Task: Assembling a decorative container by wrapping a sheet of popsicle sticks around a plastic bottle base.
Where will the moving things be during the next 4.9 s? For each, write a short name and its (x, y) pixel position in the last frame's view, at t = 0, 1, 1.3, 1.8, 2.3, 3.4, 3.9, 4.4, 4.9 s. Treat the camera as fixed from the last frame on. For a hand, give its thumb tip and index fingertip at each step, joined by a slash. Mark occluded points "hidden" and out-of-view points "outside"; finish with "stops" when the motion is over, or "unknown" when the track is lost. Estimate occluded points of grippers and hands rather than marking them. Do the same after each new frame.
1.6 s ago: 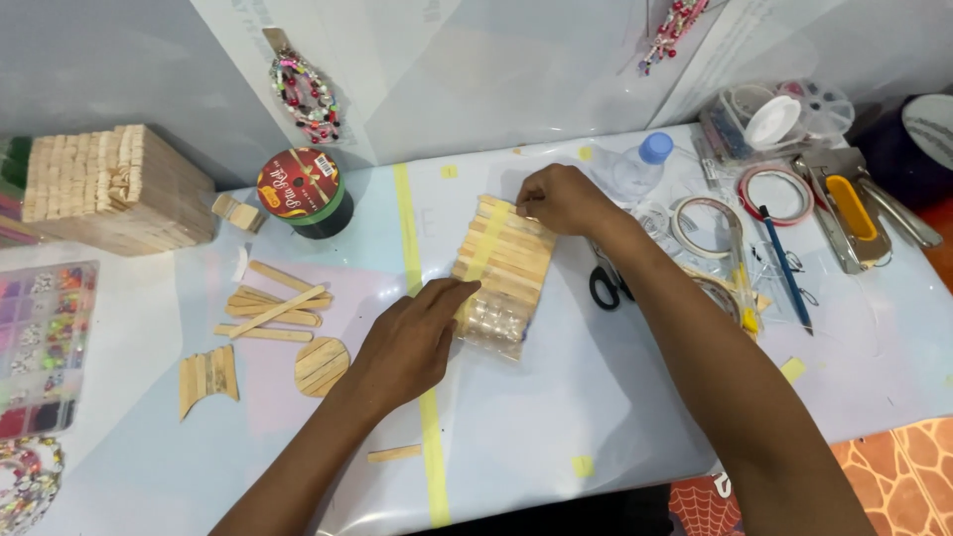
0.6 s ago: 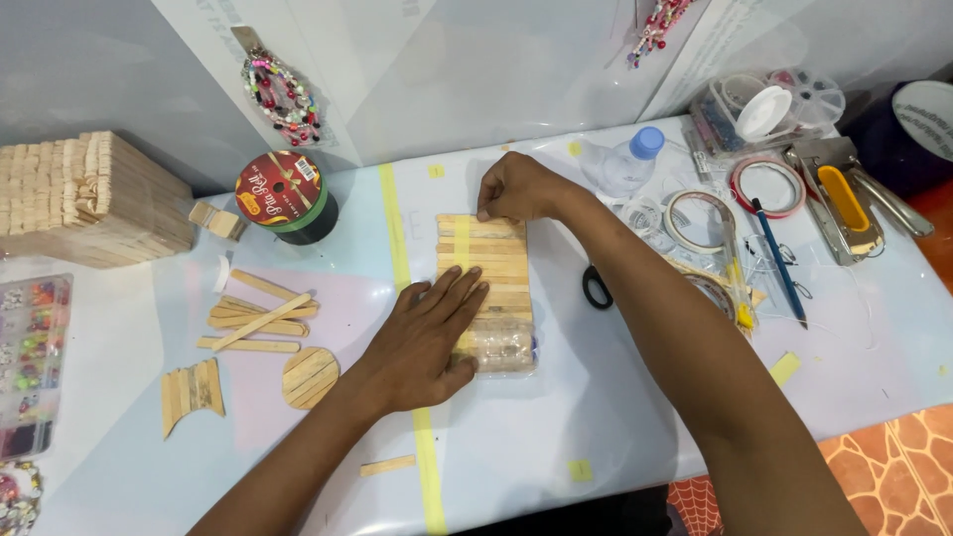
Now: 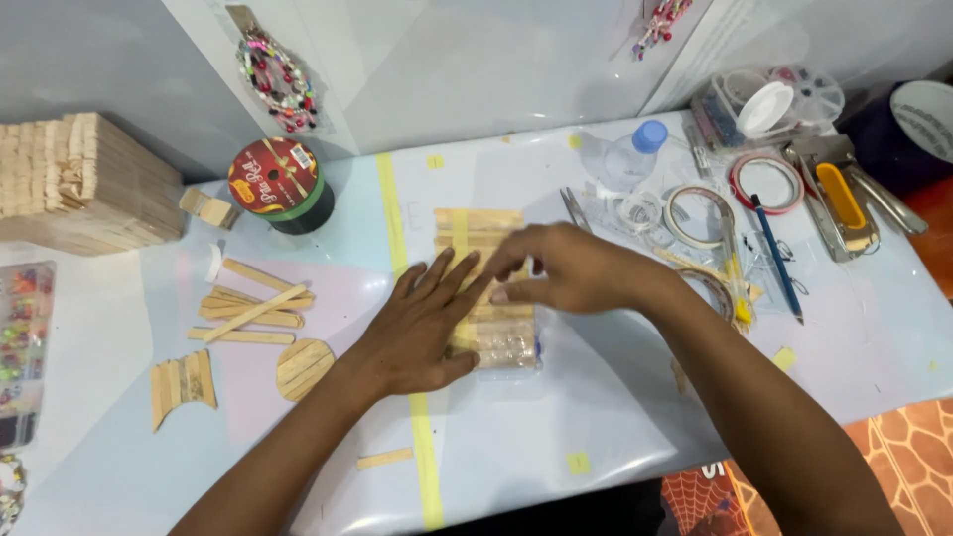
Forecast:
taped sheet of popsicle sticks: (485, 286) (486, 286) (486, 286) (486, 286) (486, 286) (486, 286) (488, 288) (494, 316) (494, 311)
clear plastic bottle base: (503, 341) (521, 369) (522, 370) (521, 380) (519, 378) (526, 375) (570, 347) (533, 301) (533, 301)
left hand: (478, 360)/(491, 276) (482, 362)/(491, 280) (482, 363)/(490, 282) (477, 362)/(490, 279) (479, 364)/(489, 279) (481, 359)/(489, 275) (480, 364)/(486, 275) (473, 372)/(496, 277) (498, 312)/(502, 313)
right hand: (501, 294)/(489, 282) (519, 396)/(508, 342) (522, 393)/(509, 345) (519, 395)/(507, 360) (516, 404)/(500, 338) (522, 403)/(512, 346) (549, 383)/(551, 308) (533, 339)/(531, 268) (525, 334)/(526, 259)

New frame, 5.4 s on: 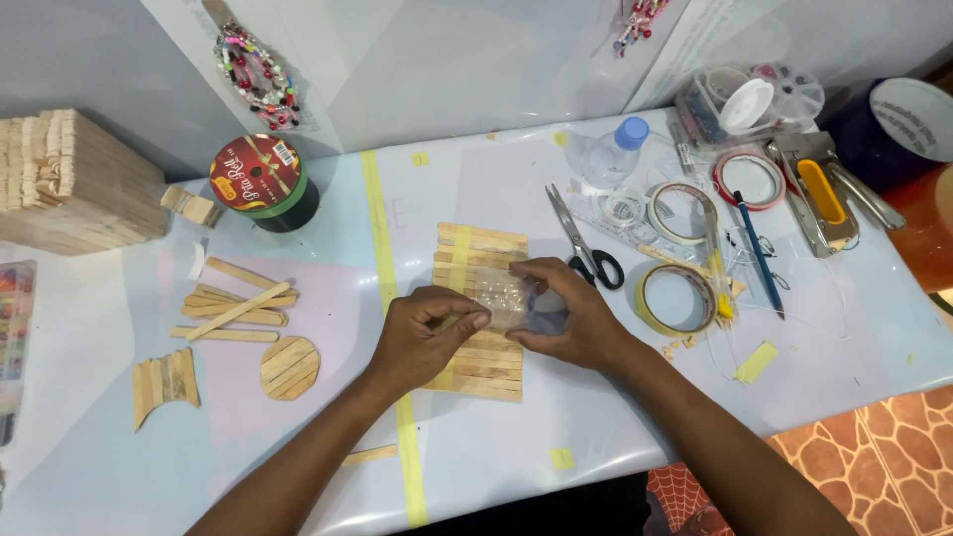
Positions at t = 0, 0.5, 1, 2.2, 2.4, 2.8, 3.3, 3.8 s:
clear plastic bottle base: (518, 302) (516, 300) (518, 301) (514, 302) (513, 303) (504, 304) (494, 297) (485, 295)
left hand: (483, 317)/(487, 316) (482, 315)/(486, 315) (483, 316)/(486, 316) (484, 318)/(487, 316) (484, 318)/(487, 316) (442, 292)/(463, 287) (439, 300)/(450, 282) (431, 302)/(448, 287)

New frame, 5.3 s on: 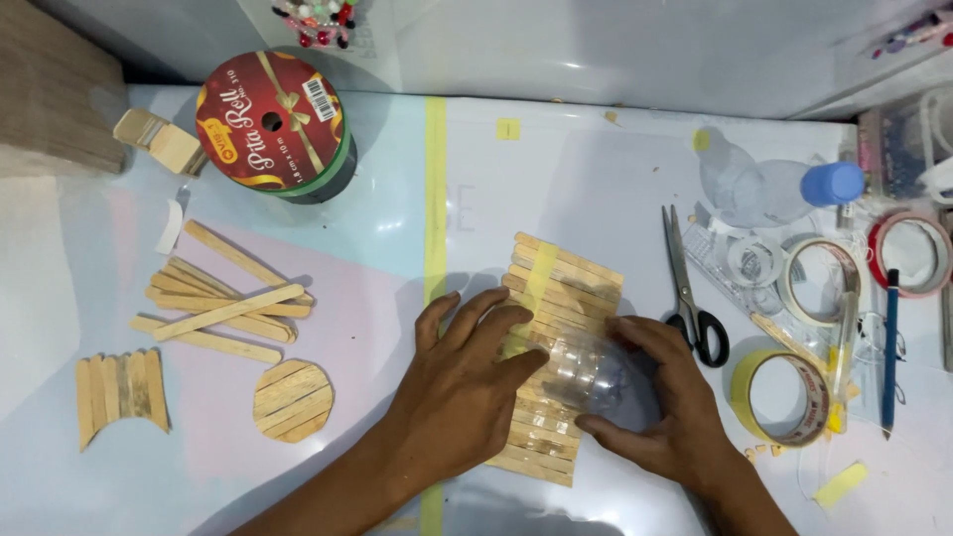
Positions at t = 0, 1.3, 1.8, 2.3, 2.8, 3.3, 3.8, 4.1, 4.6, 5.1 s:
taped sheet of popsicle sticks: (548, 357) (538, 388) (550, 385) (559, 375) (563, 373) (564, 375) (566, 371) (568, 370) (559, 376) (556, 384)
clear plastic bottle base: (584, 374) (593, 419) (593, 419) (587, 422) (581, 419) (586, 422) (593, 419) (596, 419) (604, 421) (602, 426)
left hand: (500, 377)/(535, 362) (473, 449)/(460, 361) (491, 418)/(494, 366) (568, 418)/(559, 423) (562, 414)/(546, 424) (565, 408)/(553, 415) (590, 405)/(564, 404) (596, 403)/(565, 396) (604, 399)/(575, 396) (610, 401)/(583, 389)
right hand: (582, 423)/(621, 325) (617, 294)/(622, 325) (634, 313)/(635, 341) (631, 305)/(628, 328) (629, 305)/(629, 331) (628, 306)/(610, 323) (625, 313)/(608, 327) (625, 317)/(605, 331) (631, 341)/(614, 357) (622, 362)/(610, 368)

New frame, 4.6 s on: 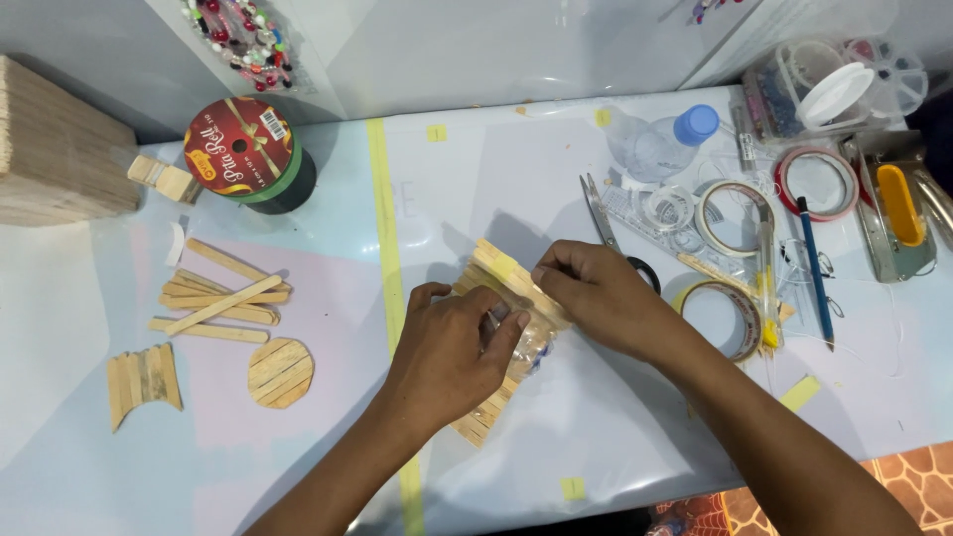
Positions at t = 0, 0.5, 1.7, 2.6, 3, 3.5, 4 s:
taped sheet of popsicle sticks: (499, 320) (492, 325) (472, 349) (512, 356) (511, 289) (505, 271) (513, 273)
clear plastic bottle base: (526, 339) (522, 341) (507, 347) (498, 294) (466, 257) (453, 257) (468, 254)
left hand: (519, 318)/(506, 328) (521, 316)/(510, 320) (508, 316)/(499, 340) (521, 335)/(494, 262) (503, 277)/(465, 233) (493, 291)/(448, 202) (442, 277)/(455, 196)
right hand: (543, 273)/(538, 294) (530, 286)/(531, 300) (561, 299)/(556, 292) (601, 328)/(580, 310) (596, 300)/(577, 273) (560, 294)/(554, 280) (589, 277)/(577, 263)

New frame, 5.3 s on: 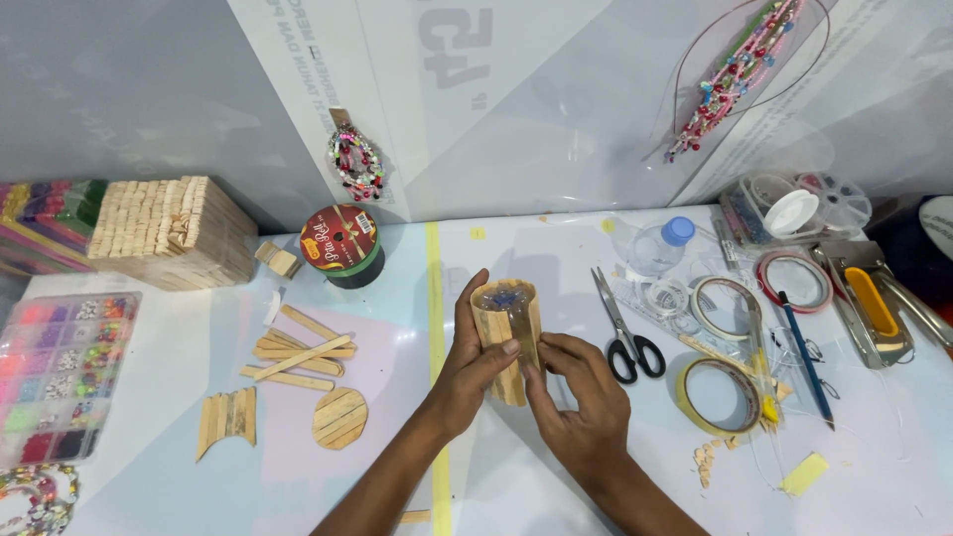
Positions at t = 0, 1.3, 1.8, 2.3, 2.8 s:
left hand: (512, 342)/(486, 273) (517, 336)/(480, 266) (511, 331)/(485, 263) (510, 332)/(489, 268) (495, 324)/(487, 269)
right hand: (527, 360)/(539, 348) (514, 364)/(530, 338) (511, 359)/(526, 338) (527, 338)/(544, 289) (527, 339)/(540, 285)

